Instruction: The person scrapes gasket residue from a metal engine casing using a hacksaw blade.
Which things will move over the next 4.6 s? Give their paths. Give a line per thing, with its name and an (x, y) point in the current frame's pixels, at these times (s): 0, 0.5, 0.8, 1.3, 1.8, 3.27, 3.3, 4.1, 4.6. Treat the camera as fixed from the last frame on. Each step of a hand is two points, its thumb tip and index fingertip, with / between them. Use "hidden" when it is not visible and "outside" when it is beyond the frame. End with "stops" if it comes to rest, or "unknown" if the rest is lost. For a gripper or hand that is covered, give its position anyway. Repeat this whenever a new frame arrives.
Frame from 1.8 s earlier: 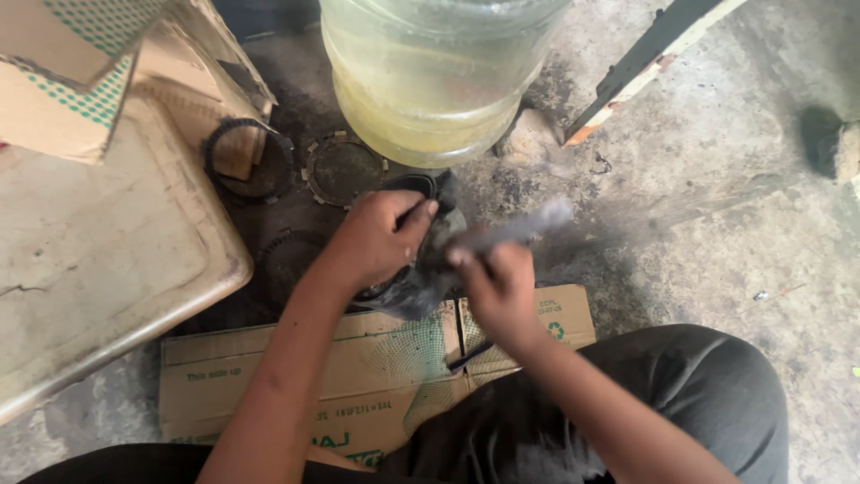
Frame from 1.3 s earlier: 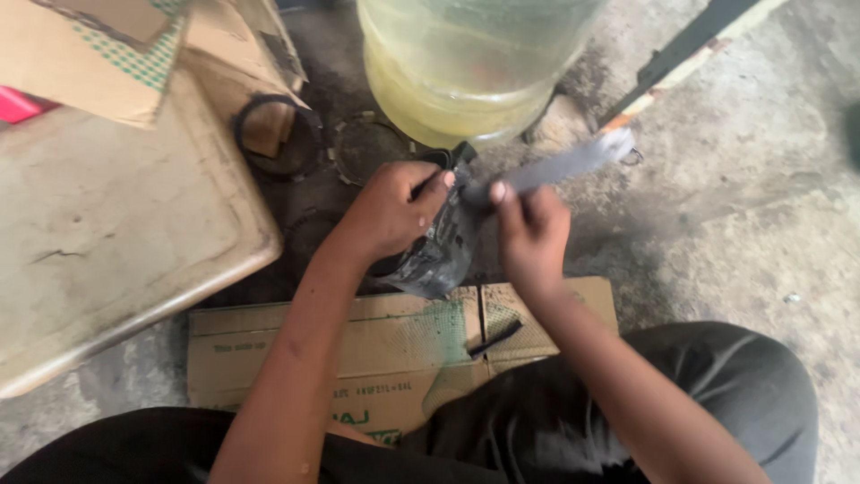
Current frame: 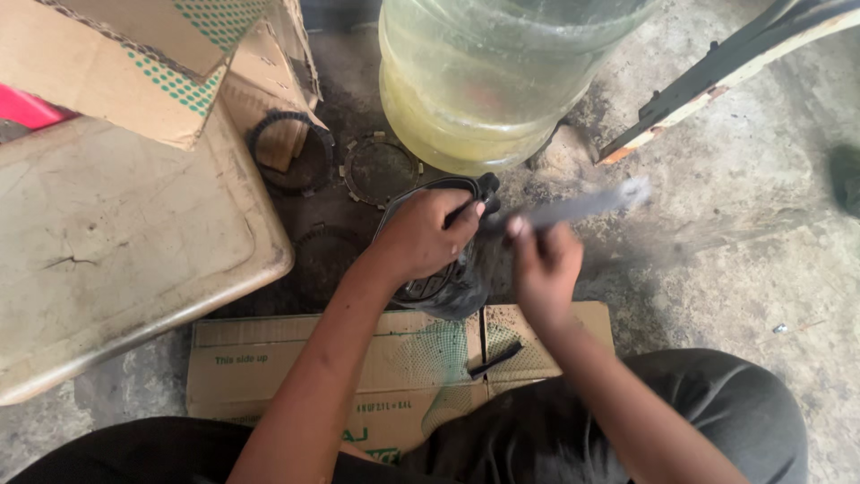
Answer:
gray metal engine casing: (443, 253) (444, 262) (439, 263) (458, 267) (447, 253) (430, 218) stops
hacksaw blade: (567, 210) (556, 229) (559, 231) (562, 246) (541, 221) (546, 192) (547, 194) (541, 198) (522, 233)
left hand: (478, 212)/(461, 228) (476, 209)/(469, 204) (487, 211)/(474, 205) (488, 314)/(453, 294) (492, 280)/(472, 275) (424, 228)/(418, 234) (423, 227)/(418, 233) (432, 230)/(427, 236) (437, 228)/(430, 225)
right hand: (513, 227)/(511, 235) (503, 243)/(509, 256) (498, 252)/(501, 258) (515, 246)/(521, 255) (498, 240)/(497, 240) (481, 216)/(482, 227) (482, 216)/(484, 229) (483, 222)/(479, 233) (475, 238)/(477, 246)

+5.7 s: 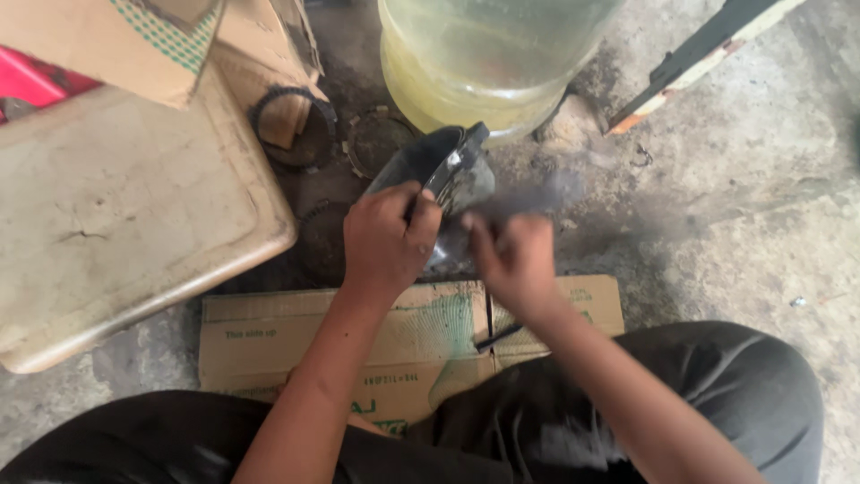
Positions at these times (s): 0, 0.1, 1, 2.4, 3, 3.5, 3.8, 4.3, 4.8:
gray metal engine casing: (435, 188) (429, 196) (425, 204) stops
hacksaw blade: (517, 206) (518, 195) (535, 181) (523, 194) (535, 178) (517, 220) (536, 187) (522, 197) (538, 208)
left hand: (426, 196)/(419, 216) (426, 196)/(417, 215) (440, 215)/(420, 233) (440, 208)/(424, 221) (440, 207)/(426, 225) (438, 205)/(424, 211) (439, 208)/(429, 224) (443, 207)/(425, 223) (435, 205)/(426, 226)
right hand: (468, 210)/(474, 228) (466, 214)/(478, 229) (476, 210)/(484, 226) (469, 219)/(492, 241) (478, 201)/(491, 223) (468, 220)/(477, 228) (480, 203)/(481, 210) (470, 218)/(482, 228) (476, 215)/(484, 232)

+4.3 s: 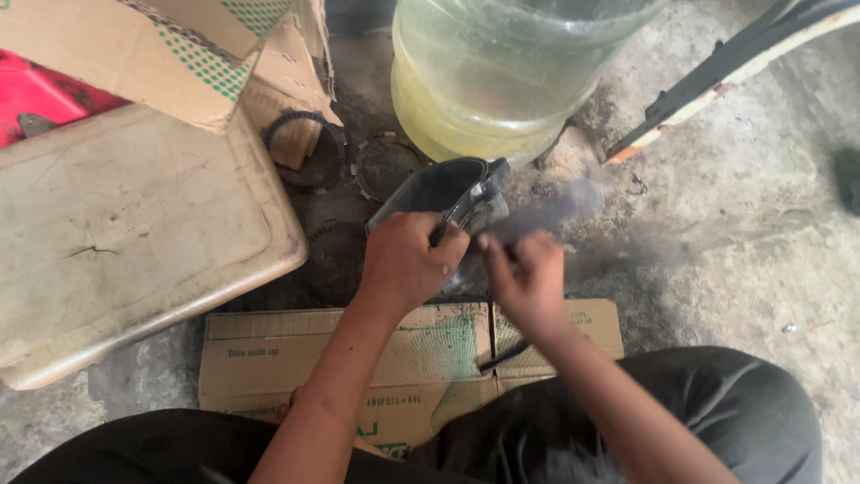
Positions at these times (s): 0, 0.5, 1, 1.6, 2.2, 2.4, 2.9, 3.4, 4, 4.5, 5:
hacksaw blade: (537, 218) (552, 228) (564, 200) (561, 216) (558, 231) (562, 250) (574, 205) (561, 231) (571, 218) (542, 265) (543, 271)
left hand: (462, 225)/(443, 240) (455, 223)/(444, 243) (451, 225)/(441, 247) (463, 231)/(446, 247) (465, 231)/(447, 256) (464, 238)/(443, 257) (464, 240)/(441, 264) (456, 235)/(443, 260) (465, 238)/(446, 250) stops
right hand: (486, 236)/(498, 246) (491, 234)/(498, 251) (494, 220)/(509, 241) (494, 232)/(511, 257) (492, 240)/(492, 250) (494, 234)/(503, 259) (505, 221)/(503, 235) (493, 239)/(494, 243) (497, 232)/(498, 241) (479, 249)/(484, 259) (487, 240)/(488, 251)

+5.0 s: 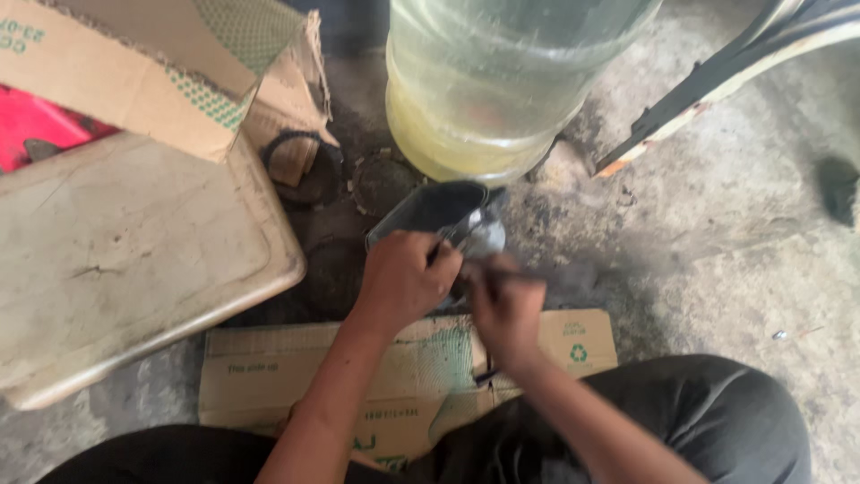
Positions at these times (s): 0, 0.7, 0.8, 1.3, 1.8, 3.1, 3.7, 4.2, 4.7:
gray metal engine casing: (441, 239) (435, 237) (435, 236) (439, 237) (441, 232) (448, 235) (450, 234) (450, 228) (439, 273)
hacksaw blade: (531, 281) (539, 252) (547, 228) (540, 231) (536, 230) (545, 242) (541, 255) (503, 303) (596, 195)
left hand: (450, 249)/(437, 265) (451, 246)/(437, 260) (450, 250)/(436, 264) (453, 247)/(443, 261) (448, 240)/(437, 266) (456, 245)/(446, 262) (450, 244)/(442, 259) (443, 219)/(438, 236) (443, 210)/(419, 246)
right hand: (477, 252)/(477, 263) (477, 252)/(478, 260) (482, 235)/(486, 247) (480, 245)/(486, 253) (472, 238)/(476, 259) (482, 249)/(491, 263) (481, 254)/(482, 267) (473, 273)/(475, 285) (532, 222)/(520, 223)

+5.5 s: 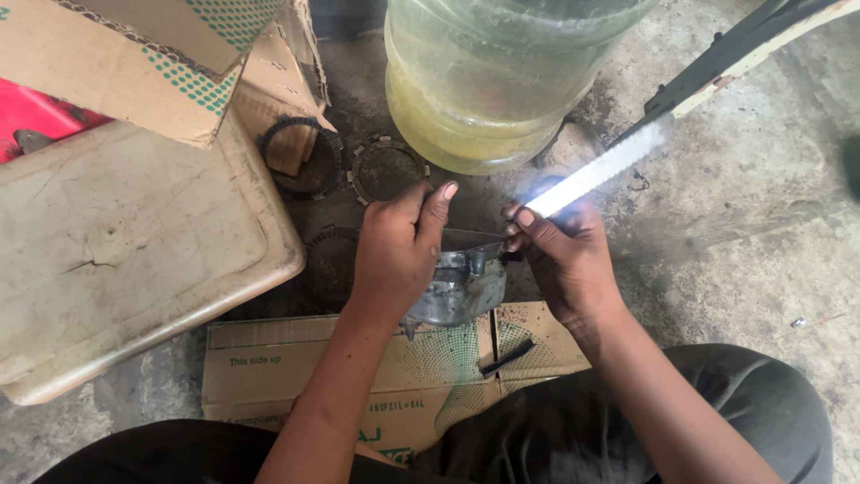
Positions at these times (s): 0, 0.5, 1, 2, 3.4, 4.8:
gray metal engine casing: (443, 277) (446, 277) (444, 277) (412, 238) (421, 247) (425, 234)
hacksaw blade: (591, 176) (626, 147) (611, 153) (566, 199) (537, 209) (539, 205)
left hand: (450, 188)/(430, 225) (452, 190)/(432, 227) (451, 188)/(434, 223) (427, 179)/(401, 187) (436, 194)/(424, 222) (457, 203)/(436, 232)
right hand: (521, 214)/(524, 197) (573, 204)/(578, 169) (589, 178)/(582, 166) (527, 218)/(513, 210) (507, 218)/(504, 220) (515, 210)/(512, 214)

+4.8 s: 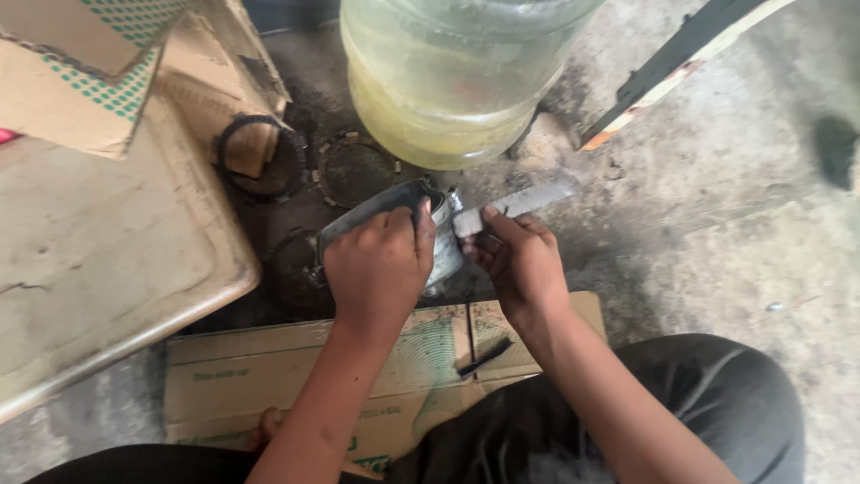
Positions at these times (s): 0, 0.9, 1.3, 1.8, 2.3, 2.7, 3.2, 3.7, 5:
gray metal engine casing: (396, 242) (398, 251) (389, 248) (388, 250) (399, 236) (402, 240) (399, 242) (438, 252) (447, 244)
hacksaw blade: (516, 206) (541, 202) (540, 232) (533, 198) (520, 207) (512, 214) (516, 219) (568, 197) (554, 162)
left hand: (428, 208)/(409, 239) (422, 202)/(412, 223) (411, 202)/(396, 237) (417, 205)/(401, 243) (418, 204)/(405, 237) (446, 218)/(424, 250) (444, 217)/(420, 249) (353, 191)/(375, 229) (417, 236)/(405, 257)
right hand: (491, 212)/(488, 216) (490, 224)/(488, 219) (478, 235)/(476, 241) (491, 213)/(490, 223) (488, 213)/(483, 223) (495, 210)/(491, 220) (492, 217)/(486, 227) (536, 200)/(531, 205) (495, 187)/(494, 190)

